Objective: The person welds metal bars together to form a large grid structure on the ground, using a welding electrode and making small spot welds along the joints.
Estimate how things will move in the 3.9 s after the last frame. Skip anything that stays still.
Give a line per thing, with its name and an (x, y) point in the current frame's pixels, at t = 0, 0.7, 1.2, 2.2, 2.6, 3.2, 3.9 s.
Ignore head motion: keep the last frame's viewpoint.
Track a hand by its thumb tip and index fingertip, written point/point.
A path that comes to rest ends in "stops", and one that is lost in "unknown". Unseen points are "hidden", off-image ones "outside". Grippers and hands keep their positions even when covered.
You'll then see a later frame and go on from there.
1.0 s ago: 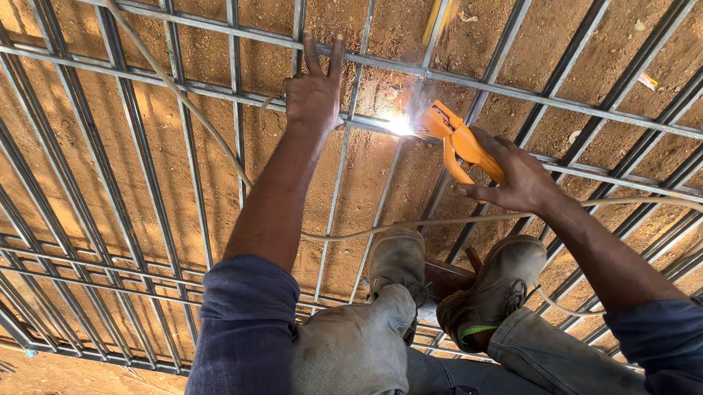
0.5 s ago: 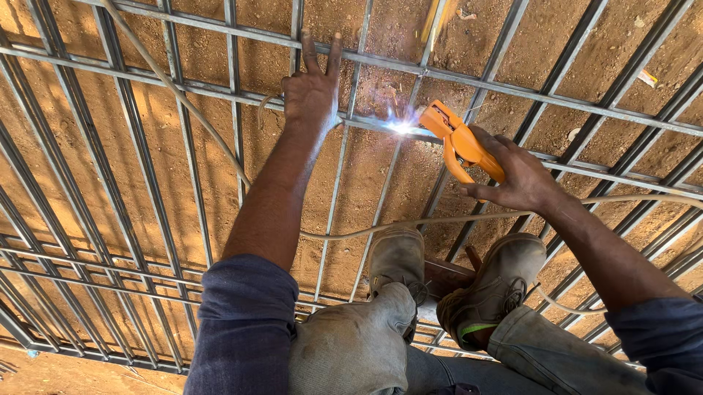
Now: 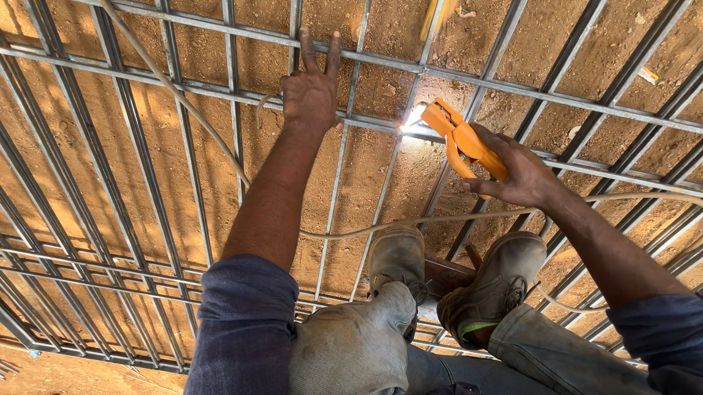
orange welding electrode holder: (464, 139) (464, 140) (463, 138) (464, 140) (489, 101) (488, 81) (489, 83)
right hand: (465, 188)/(479, 126) (465, 183)/(477, 124) (466, 183)/(477, 127) (465, 183)/(475, 124) (479, 150)/(497, 91) (484, 125)/(500, 64) (483, 123)/(500, 67)

